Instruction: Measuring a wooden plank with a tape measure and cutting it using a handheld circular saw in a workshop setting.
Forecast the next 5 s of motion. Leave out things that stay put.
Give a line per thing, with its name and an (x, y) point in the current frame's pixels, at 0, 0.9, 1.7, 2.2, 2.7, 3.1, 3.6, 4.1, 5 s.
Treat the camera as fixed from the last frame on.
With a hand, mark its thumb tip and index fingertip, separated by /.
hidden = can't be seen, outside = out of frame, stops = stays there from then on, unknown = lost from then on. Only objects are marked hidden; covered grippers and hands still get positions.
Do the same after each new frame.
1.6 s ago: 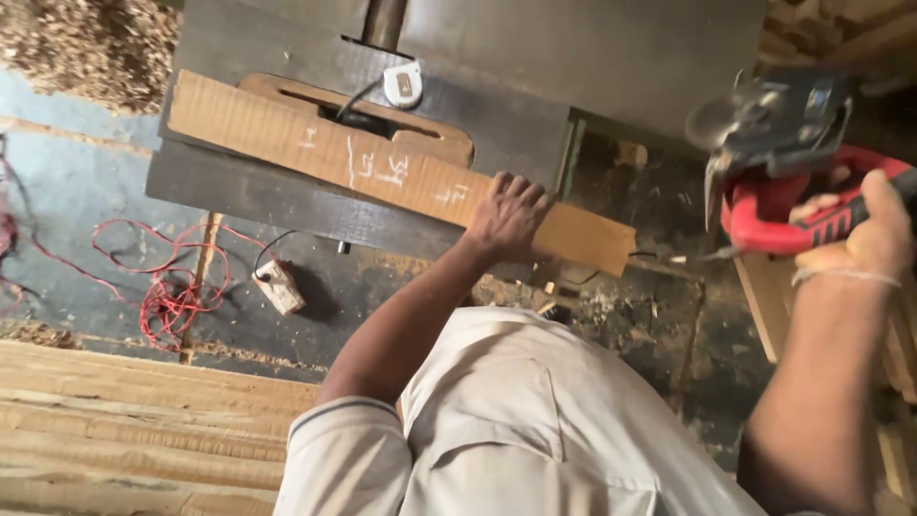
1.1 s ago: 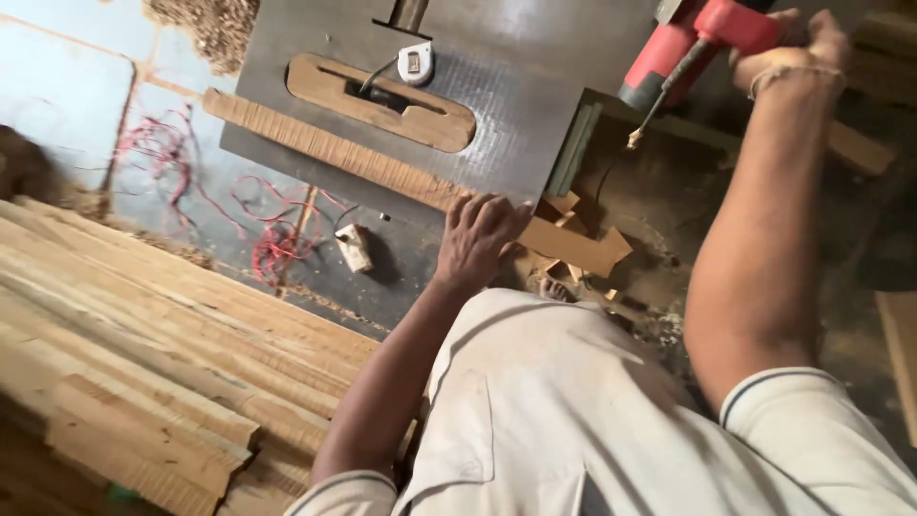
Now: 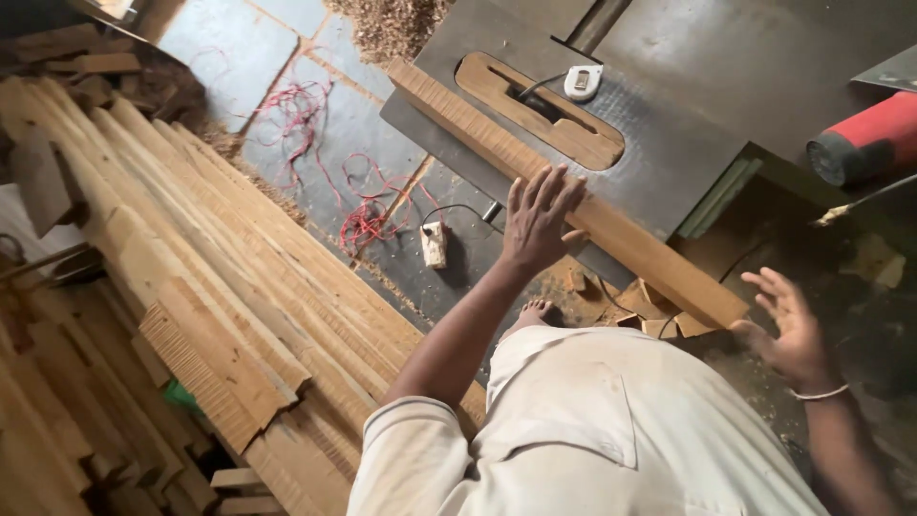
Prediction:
chalk-marked wooden plank: (566, 196) (459, 122) (640, 202) (676, 228) (676, 228) (676, 228) (620, 270) (651, 227) (651, 227)
white and blue tape measure: (582, 82) (582, 82) (582, 82) (582, 82) (582, 82) (582, 82) (604, 116) (662, 260) (793, 450)
blue and white pen: hidden hidden hidden outside outside (700, 234) (735, 300) (721, 263) (794, 473)
left hand: (583, 237)/(580, 177) (490, 134)/(473, 105) (599, 224)/(646, 165) outside outside (652, 181)/(634, 169) (597, 139)/(607, 115) (661, 275)/(657, 255) (462, 82)/(449, 72)
right hand: (732, 322)/(760, 269) (660, 328)/(706, 307) (744, 388)/(768, 374) (649, 476)/(661, 472) (602, 471)/(625, 475) (692, 303)/(728, 283) (684, 325)/(732, 284) (658, 292)/(689, 253) (760, 450)/(775, 456)

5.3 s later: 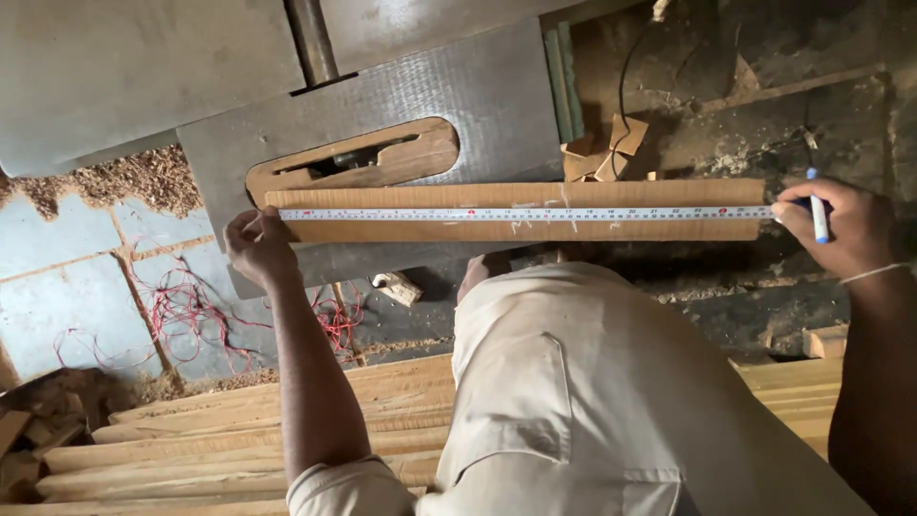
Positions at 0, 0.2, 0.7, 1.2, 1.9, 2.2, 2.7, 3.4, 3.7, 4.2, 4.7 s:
white and blue tape measure: (792, 212) (780, 201) (777, 205) (771, 207) (771, 201) (774, 194) (504, 201) (444, 210) (443, 210) (456, 196) (447, 171)
blue and white pen: (817, 206) (808, 189) (710, 201) (700, 202) (789, 202) (810, 202) (718, 194) (697, 205) (715, 195) (706, 188) (710, 218)
left hand: (267, 211)/(253, 216) (263, 211)/(256, 214) (253, 214)/(253, 216) (252, 214)/(253, 213) (256, 211)/(260, 215) (243, 207)/(243, 205) (468, 169)/(484, 168) (432, 192)/(417, 171) (432, 202)/(405, 164) (432, 169)/(427, 154) (460, 162)/(433, 131)
right hand: (774, 209)/(786, 200) (759, 199)/(768, 187) (669, 205)/(667, 198) (659, 203)/(659, 197) (744, 220)/(756, 188) (744, 213)/(763, 183) (660, 196)/(646, 179) (657, 201)/(662, 195) (661, 202)/(664, 200) (665, 187)/(665, 171) (659, 225)/(658, 215)

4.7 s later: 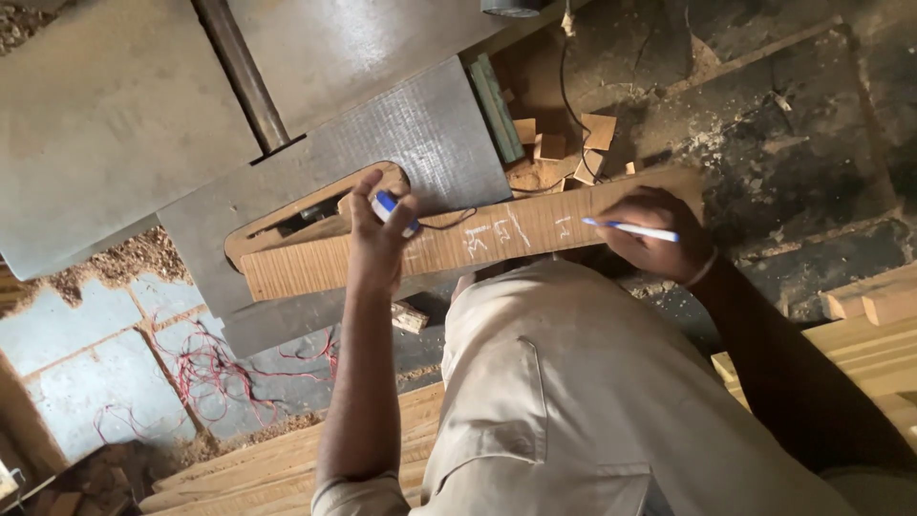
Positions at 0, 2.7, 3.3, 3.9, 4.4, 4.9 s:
chalk-marked wooden plank: (470, 236) (430, 210) (421, 214) (411, 215) (404, 215) (401, 214)
red handheld circular saw: (512, 7) (878, 161) (708, 205) (702, 172) (702, 122) (701, 55)
white and blue tape measure: (393, 212) (207, 151) stops
blue and white pen: (630, 228) (237, 108) stops
left hand: (407, 199)/(379, 174) (498, 213)/(454, 148) (505, 210)/(460, 141) (508, 209)/(461, 137) stops
right hand: (605, 233)/(602, 223) outside (706, 234)/(716, 222) (702, 210)/(716, 200) (699, 157)/(709, 144) (696, 92)/(711, 90)

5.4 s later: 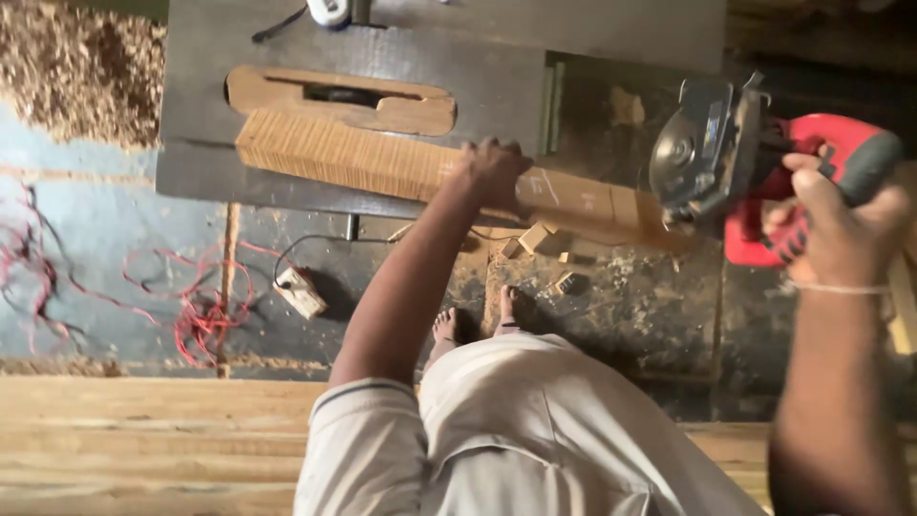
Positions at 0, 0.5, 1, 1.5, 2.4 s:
chalk-marked wooden plank: (458, 178) (483, 149) (483, 142) (477, 164) (475, 163)
red handheld circular saw: (767, 172) (715, 243) (717, 231) (738, 253) (692, 241)
left hand: (530, 221)/(529, 169) (536, 183)/(523, 146) (539, 181)/(527, 142) (525, 184)/(525, 138) (524, 206)/(523, 138)
right hand: (804, 181)/(819, 169) (745, 246)/(752, 216) (744, 231)/(755, 203) (774, 257)/(778, 222) (711, 247)/(723, 221)

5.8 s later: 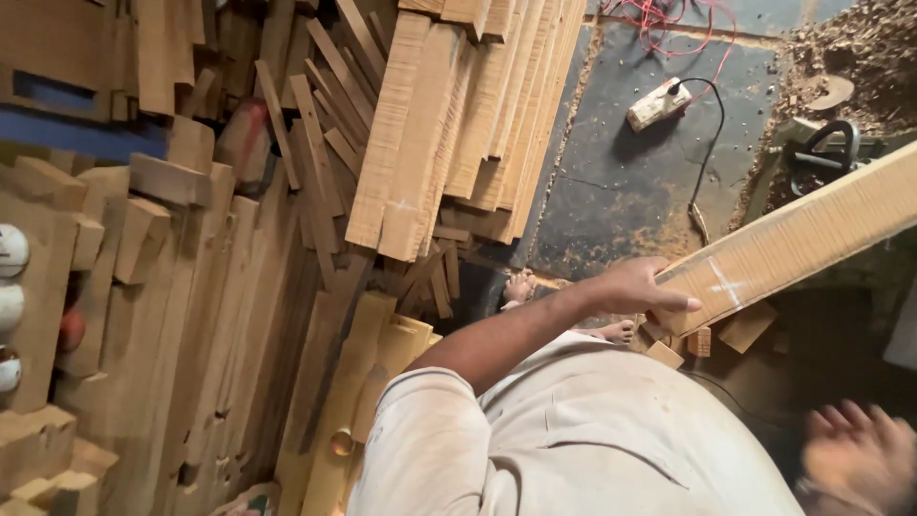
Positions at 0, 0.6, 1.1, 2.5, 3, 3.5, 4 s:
chalk-marked wooden plank: (810, 234) (665, 121) (481, 96) (412, 202) stops
left hand: (694, 307)/(676, 283) (558, 283)/(524, 205) (451, 221)/(413, 190) (545, 227)/(542, 201) (753, 291)/(774, 278) (719, 403)/(737, 396) (735, 485)/(751, 476)
right hand: (867, 385)/(850, 374) (647, 188)/(641, 191) (704, 311)/(712, 291) (667, 438)/(673, 434) (510, 445)/(514, 442) (522, 512)/(521, 504) outside

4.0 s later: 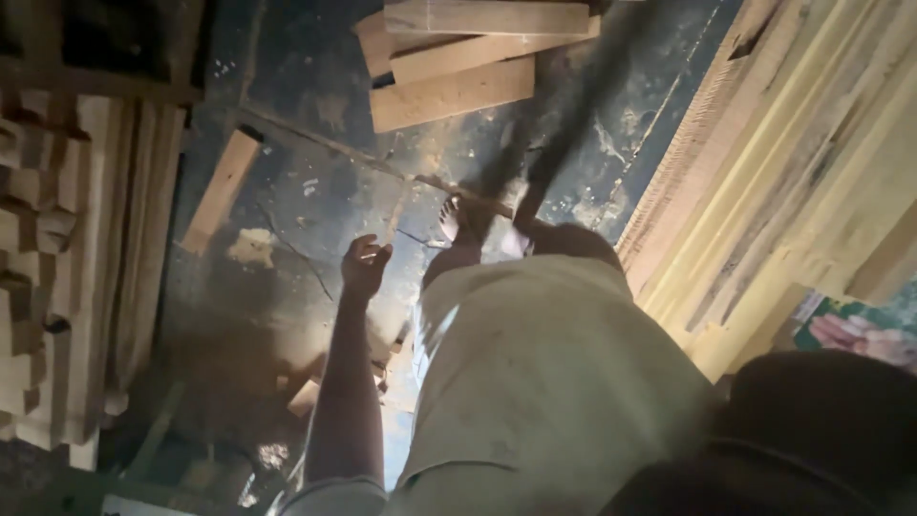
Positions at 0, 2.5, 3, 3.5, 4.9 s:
plain wooden plank: hidden (482, 201) (435, 330) (441, 409) outside
left hand: (390, 247)/(374, 236) (455, 274)/(455, 246) (466, 420)/(457, 407) outside outside

